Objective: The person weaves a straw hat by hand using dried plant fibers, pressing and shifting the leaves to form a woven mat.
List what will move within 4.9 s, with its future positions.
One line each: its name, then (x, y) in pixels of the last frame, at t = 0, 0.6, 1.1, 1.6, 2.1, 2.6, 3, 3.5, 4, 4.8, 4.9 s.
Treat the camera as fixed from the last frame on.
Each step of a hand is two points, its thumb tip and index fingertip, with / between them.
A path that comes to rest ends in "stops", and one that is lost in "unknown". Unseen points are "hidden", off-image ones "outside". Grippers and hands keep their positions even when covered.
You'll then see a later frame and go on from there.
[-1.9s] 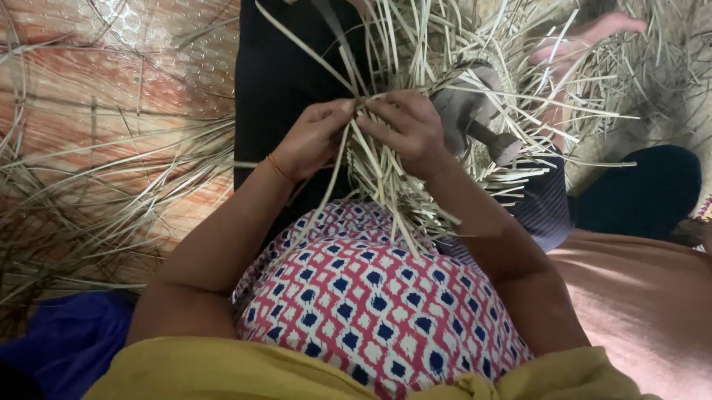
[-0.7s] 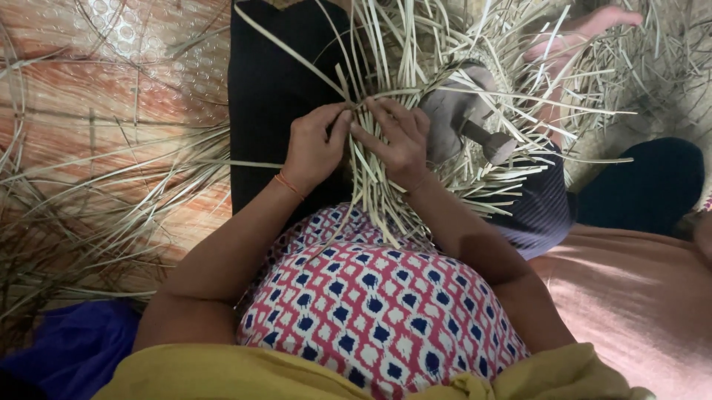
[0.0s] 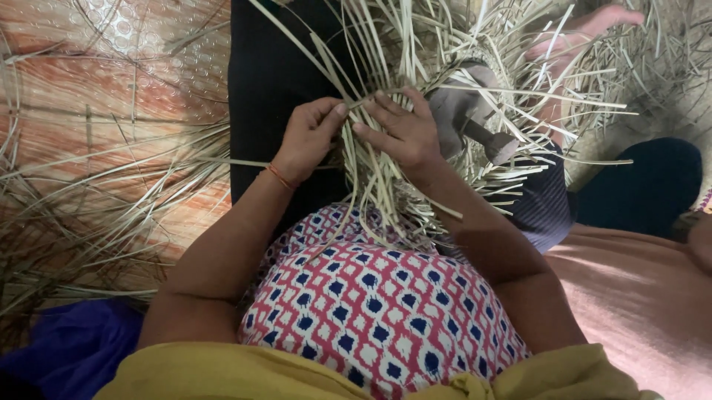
left hand: (341, 108)/(354, 112) (349, 118)/(352, 115) (341, 102)/(349, 113) (348, 111)/(357, 108) (346, 108)/(353, 98) (361, 105)/(368, 101) (360, 102)/(360, 107) (351, 104)/(358, 91) (348, 98)/(355, 100) (361, 106)/(363, 118) (360, 106)/(368, 113)
right hand: (366, 133)/(355, 126) (344, 64)/(356, 70) (359, 116)/(354, 114) (362, 93)/(360, 100) (363, 95)/(362, 71) (375, 114)/(362, 109) (374, 64)/(381, 68) (369, 100)/(367, 80) (371, 119)/(366, 112) (377, 116)/(368, 112) (379, 115)/(374, 111)

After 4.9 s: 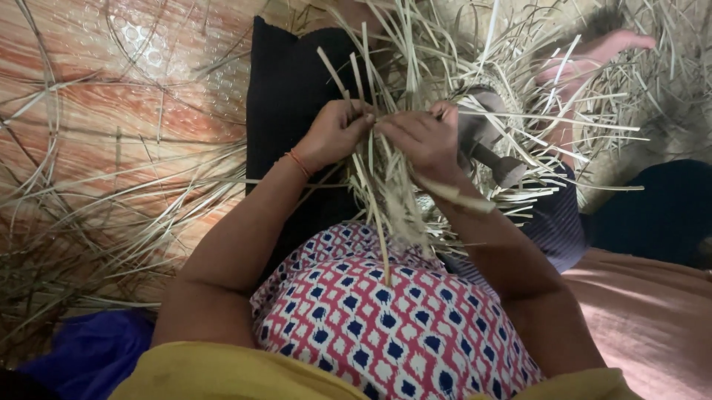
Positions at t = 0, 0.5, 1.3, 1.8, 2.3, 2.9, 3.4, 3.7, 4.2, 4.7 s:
left hand: (369, 118)/(376, 125) (372, 129)/(379, 121) (375, 108)/(378, 114) (380, 119)/(374, 118) (376, 106)/(382, 103) (379, 109)/(376, 110) (381, 107)/(383, 114) (378, 110)/(389, 106) (389, 110)/(389, 116) (384, 109)/(382, 102)
right hand: (388, 127)/(383, 123) (380, 114)/(379, 116) (378, 105)/(406, 116) (393, 89)/(394, 81) (384, 109)/(384, 106) (389, 105)/(389, 97) (393, 120)/(389, 119) (395, 117)/(393, 117) (400, 99)/(399, 91) (398, 78)/(397, 81)

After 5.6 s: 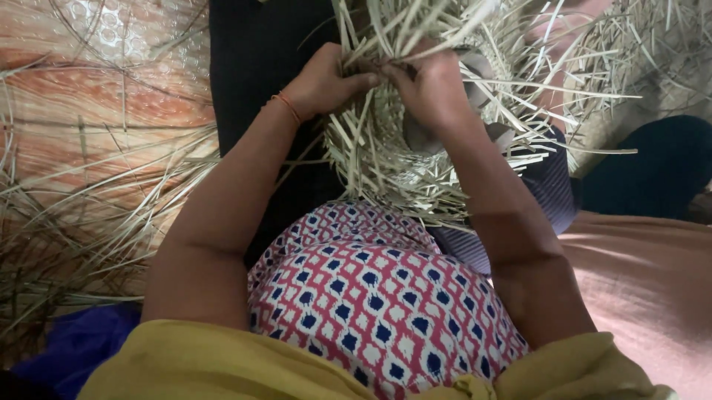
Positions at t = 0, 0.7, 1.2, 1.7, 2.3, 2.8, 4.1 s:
left hand: (371, 83)/(374, 79) (374, 67)/(372, 62) (381, 87)/(382, 81) (378, 87)/(372, 82) (378, 83)/(379, 79) (380, 83)/(377, 70) (381, 72)/(375, 79)
right hand: (392, 68)/(391, 64) (387, 82)/(393, 65) (399, 43)/(407, 26) (402, 70)/(411, 69) (394, 80)/(404, 71) (395, 70)/(404, 59) (398, 52)/(401, 53)

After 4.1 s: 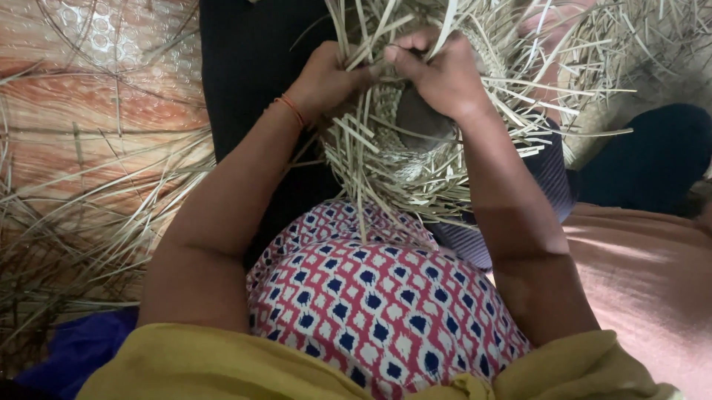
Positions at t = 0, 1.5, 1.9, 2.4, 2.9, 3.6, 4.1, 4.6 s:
left hand: (373, 75)/(369, 82) (378, 88)/(377, 77) (376, 76)/(376, 77) (379, 79)/(381, 80) (379, 82)/(369, 82) (377, 85)/(376, 72) stops
right hand: (389, 55)/(392, 55) (391, 54)/(398, 48) (393, 66)/(398, 54) (398, 70)/(393, 59) (409, 49)/(420, 54) (389, 45)/(395, 8) (391, 64)/(391, 66) (392, 54)/(407, 44)

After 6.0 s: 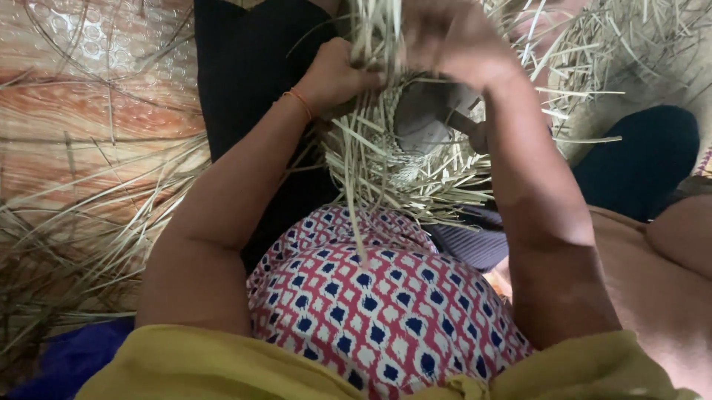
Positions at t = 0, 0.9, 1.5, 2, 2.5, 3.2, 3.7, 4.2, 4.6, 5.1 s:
left hand: (377, 80)/(373, 71) (376, 72)/(372, 70) (381, 63)/(384, 62) (381, 83)/(379, 69) (382, 80)/(372, 59) (382, 78)/(366, 65) (385, 75)/(380, 66) (387, 78)/(377, 68) (385, 73)/(379, 62) (389, 72)/(377, 60)
right hand: (396, 60)/(404, 33) (394, 63)/(401, 62) (385, 74)/(386, 65) (400, 40)/(406, 37) (404, 59)/(406, 55) (402, 54)/(412, 53) (418, 66)/(415, 56) (412, 36)/(410, 23) (399, 65)/(398, 65) (404, 57)/(410, 57)

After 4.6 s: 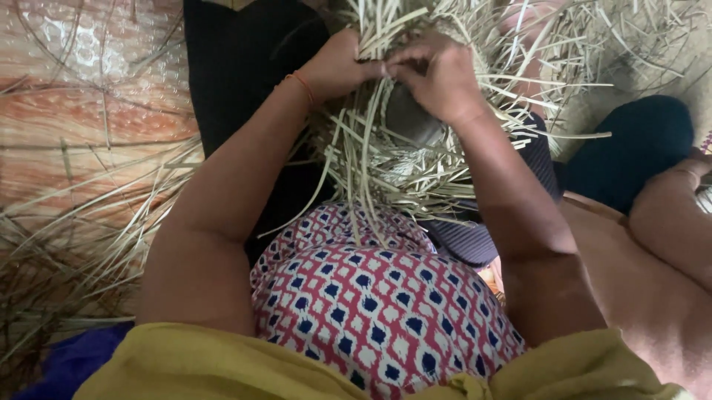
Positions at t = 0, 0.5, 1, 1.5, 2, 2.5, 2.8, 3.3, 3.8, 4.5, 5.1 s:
partly woven straw hat: (402, 100) (402, 101) (402, 101) (402, 105) (420, 110) (414, 103) (403, 104) (402, 103) (409, 104) (416, 102) (415, 101)
dark round hat mold with handle: (413, 113) (413, 113) (413, 113) (413, 113) (452, 95) (442, 88) (431, 90) (431, 91) (430, 93) (435, 95) (436, 93)
left hand: (381, 72)/(375, 61) (385, 71)/(372, 59) (385, 70)/(380, 58) (385, 57)/(374, 55) (353, 78)/(335, 105) (346, 91)/(340, 93) (317, 77)/(320, 109) (320, 80)/(326, 101) (313, 72)/(294, 54) (395, 117)/(410, 86) (393, 119)/(411, 90)
right hand: (395, 64)/(394, 64) (400, 56)/(407, 56) (404, 42)/(417, 52) (393, 169)/(390, 167) (345, 197)/(322, 140) (343, 194)/(324, 150) (341, 192)/(322, 159) (340, 196)/(324, 161) (336, 188)/(341, 168) (416, 162)/(422, 158) (491, 72)/(494, 84)

